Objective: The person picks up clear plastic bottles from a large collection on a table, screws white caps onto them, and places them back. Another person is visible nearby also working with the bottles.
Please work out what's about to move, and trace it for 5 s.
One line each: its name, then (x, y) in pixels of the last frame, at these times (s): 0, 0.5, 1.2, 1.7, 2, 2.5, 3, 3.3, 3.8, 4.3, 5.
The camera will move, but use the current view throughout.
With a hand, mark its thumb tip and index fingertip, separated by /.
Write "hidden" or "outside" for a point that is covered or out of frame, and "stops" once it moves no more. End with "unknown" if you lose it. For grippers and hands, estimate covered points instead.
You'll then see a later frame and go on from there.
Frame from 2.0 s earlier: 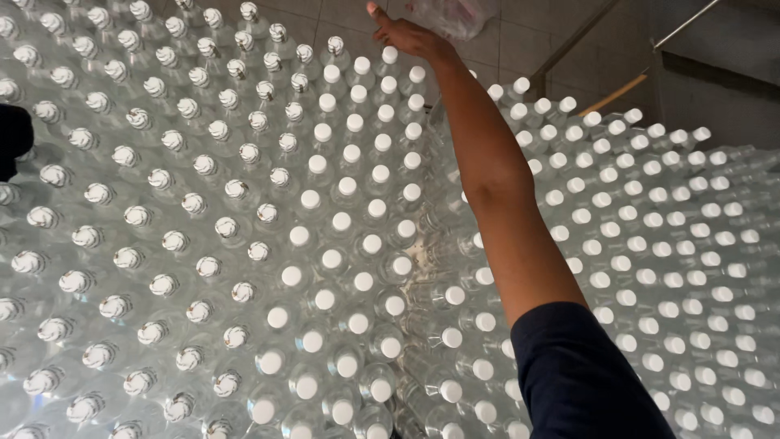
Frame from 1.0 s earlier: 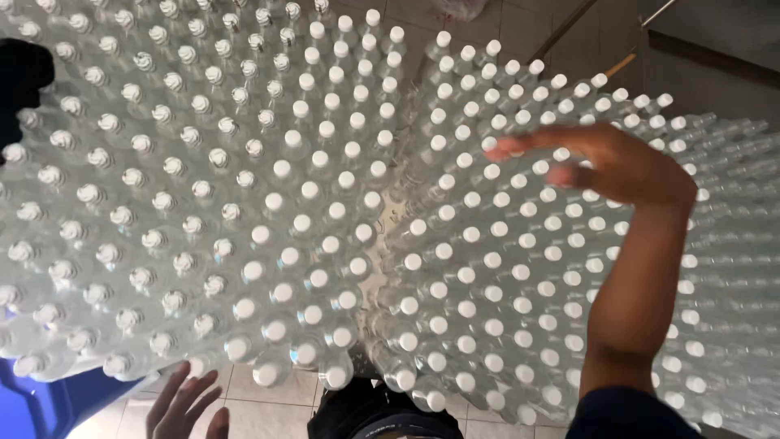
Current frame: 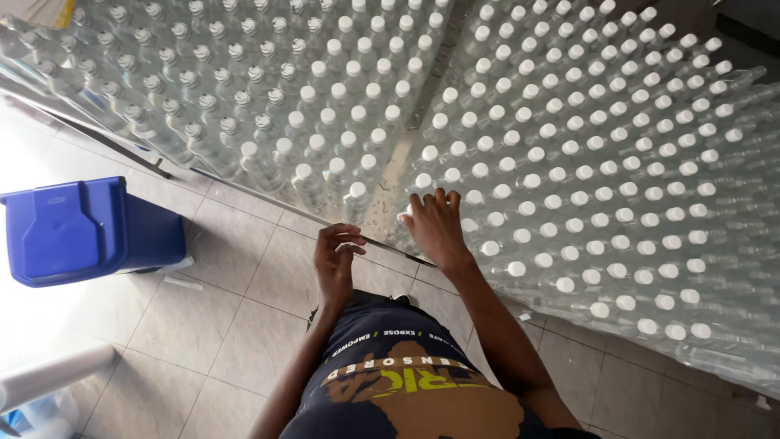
clear bottle with white cap: (403, 223) (398, 226) (451, 222) (466, 207) (493, 216) (513, 271) (523, 314) (461, 255) (436, 187) (399, 200) (389, 201)
left hand: (348, 247)/(350, 228) (406, 277)/(404, 195) (466, 243)/(454, 217) (483, 224)/(462, 206) (508, 242)/(493, 207) (526, 312)/(517, 275) (519, 337)/(530, 333) (490, 273)/(487, 257) (444, 181)/(458, 153) (365, 258)/(360, 228) (356, 239)/(362, 235)
right hand: (403, 219)/(415, 203) (414, 230)/(420, 215) (543, 273)/(543, 259) (556, 270)/(552, 254) (571, 226)/(571, 200) (557, 260)/(553, 255) (601, 331)/(597, 301) (520, 211)/(538, 241) (489, 150)/(515, 190) (405, 192)/(412, 182) (408, 185)/(413, 172)

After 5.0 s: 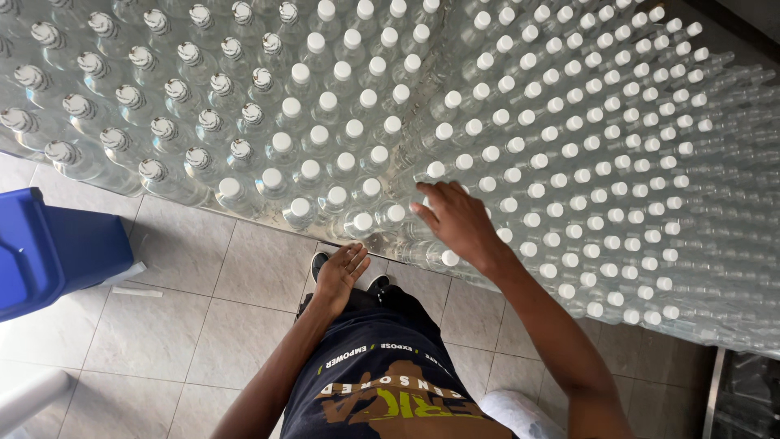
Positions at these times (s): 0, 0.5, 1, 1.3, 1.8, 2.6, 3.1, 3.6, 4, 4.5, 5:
clear bottle with white cap: hidden (425, 208) (563, 218) (535, 216) (564, 226) (591, 265) (597, 314) (493, 261) (502, 218) (422, 176) (393, 184)
left hand: (351, 254)/(353, 244) (383, 264)/(398, 253) (564, 271)/(563, 173) (570, 226)/(544, 205) (599, 238)/(568, 228) (613, 304)/(589, 254) (587, 336)/(580, 337) (508, 268)/(521, 234) (479, 244)/(490, 193) (391, 266)/(400, 258) (387, 248)/(389, 231)
right hand: (415, 207)/(416, 188) (426, 211)/(430, 197) (608, 226)/(607, 187) (646, 180)/(628, 160) (625, 206)/(617, 183) (637, 239)/(647, 257) (685, 324)/(654, 300) (538, 238)/(560, 250) (547, 196)/(526, 185) (424, 173)/(428, 153) (389, 191)/(389, 170)

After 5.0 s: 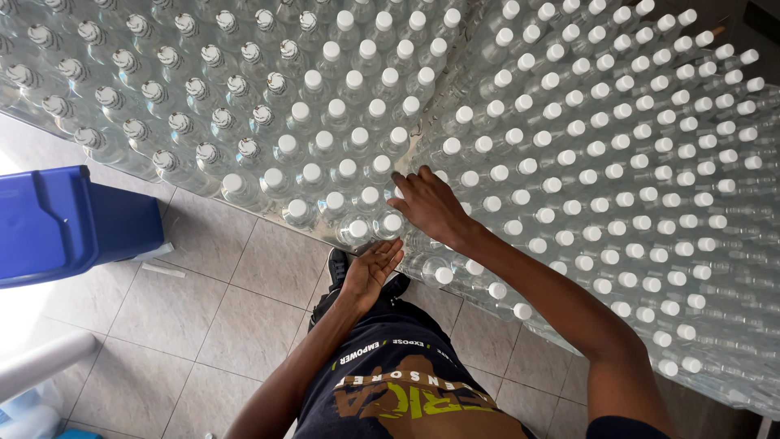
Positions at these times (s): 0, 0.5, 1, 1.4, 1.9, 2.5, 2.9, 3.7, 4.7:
clear bottle with white cap: (430, 187) (427, 185) (527, 223) (533, 258) (539, 267) (525, 244) (550, 261) (540, 323) (493, 274)
left hand: (386, 257)/(391, 240) (388, 272)/(404, 262) (525, 272)/(523, 171) (534, 297)/(530, 267) (531, 307)/(526, 267) (534, 282)/(509, 239) (543, 303)/(524, 249) (517, 354)/(529, 330) (478, 307)/(494, 295)
right hand: (391, 201)/(394, 179) (429, 186)/(434, 173) (565, 233)/(572, 196) (599, 252)/(592, 224) (603, 253)/(601, 266) (644, 246)/(626, 252) (616, 261)/(607, 240) (618, 347)/(605, 311) (576, 241)/(571, 264)

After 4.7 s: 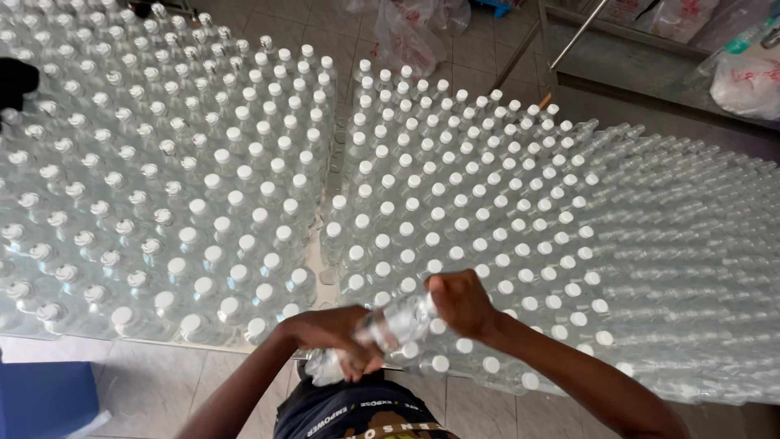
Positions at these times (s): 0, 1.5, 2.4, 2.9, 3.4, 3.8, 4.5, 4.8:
clear bottle with white cap: (380, 332) (309, 245) (305, 261) stops
clear bottle with white cap: (334, 243) hidden (332, 239) (354, 235) (390, 269) (398, 271) (394, 300) (378, 319)
left hand: (368, 368)/(390, 352) (294, 354)/(306, 346) (297, 356)/(318, 346) (374, 287)/(334, 203) (414, 275)/(401, 268) (421, 278)/(408, 271) (388, 340)/(384, 294) (376, 359)/(381, 325)
right hand: (435, 280)/(449, 303) (310, 245)/(315, 228) (335, 240)/(340, 229) (379, 244)/(378, 217) (479, 254)/(469, 241) (457, 249)/(446, 240) (432, 277)/(455, 295) (432, 313)/(426, 290)

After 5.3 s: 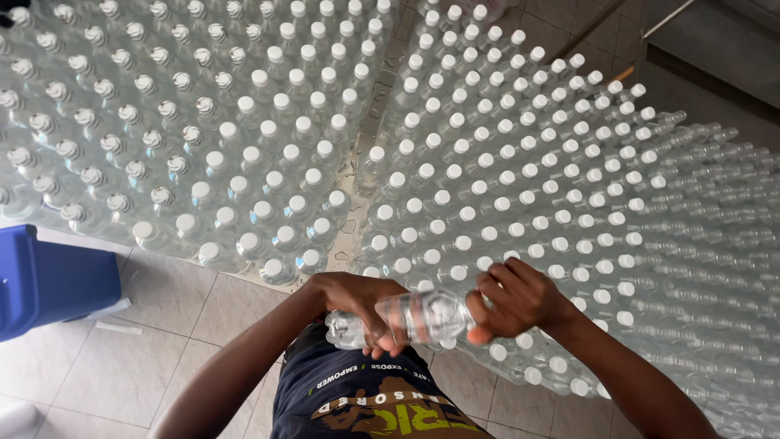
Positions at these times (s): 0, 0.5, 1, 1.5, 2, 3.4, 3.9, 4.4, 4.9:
clear bottle with white cap: (405, 320) (390, 267) (403, 186) (356, 166) (343, 182) stops
clear bottle with white cap: (372, 168) (372, 168) hidden hidden hidden (440, 288) (435, 305) (422, 348) (385, 281)
left hand: (386, 351)/(415, 339) (377, 274)/(386, 245) (388, 222)/(385, 154) (321, 303)/(334, 294) (333, 299)/(340, 289) (414, 308)/(454, 263) (412, 334)/(445, 277) (403, 374)/(439, 356) (415, 286)/(454, 249)
right hand: (475, 349)/(473, 297) (444, 232)/(449, 248) (441, 174)/(436, 163) (349, 161)/(366, 157) (362, 159)/(365, 139) (472, 285)/(490, 310) (473, 306)/(479, 314) (499, 385)/(499, 348) (440, 254)/(463, 278)

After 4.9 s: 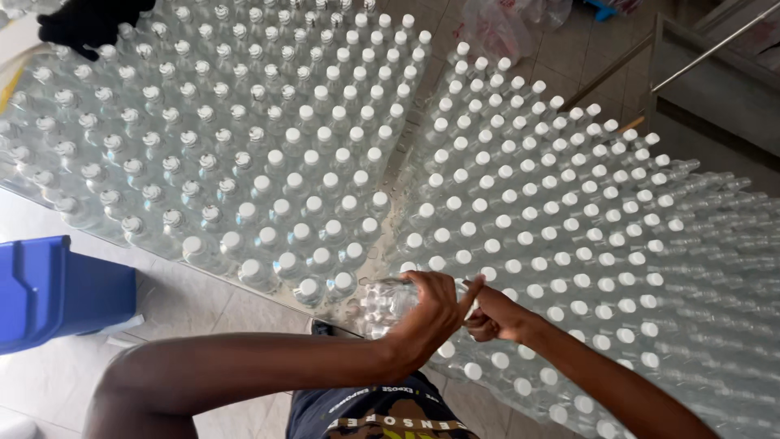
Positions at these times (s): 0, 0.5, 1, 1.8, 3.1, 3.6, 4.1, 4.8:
clear bottle with white cap: (412, 305) (423, 183) (384, 184) stops
clear bottle with white cap: hidden hidden hidden (433, 180) (456, 311) (458, 319) (417, 325) (441, 213)
left hand: (445, 310)/(484, 276) (417, 234)/(387, 152) (326, 323)/(332, 301) (370, 306)/(374, 282) (431, 332)/(452, 291) (435, 349)/(458, 295) (410, 352)/(432, 345) (419, 241)/(427, 180)
right hand: (463, 283)/(486, 308) (443, 173)/(449, 158) (378, 182)/(389, 179) (427, 179)/(437, 173) (498, 332)/(497, 307) (499, 318)/(497, 306) (493, 290)/(503, 315) (467, 202)/(458, 197)

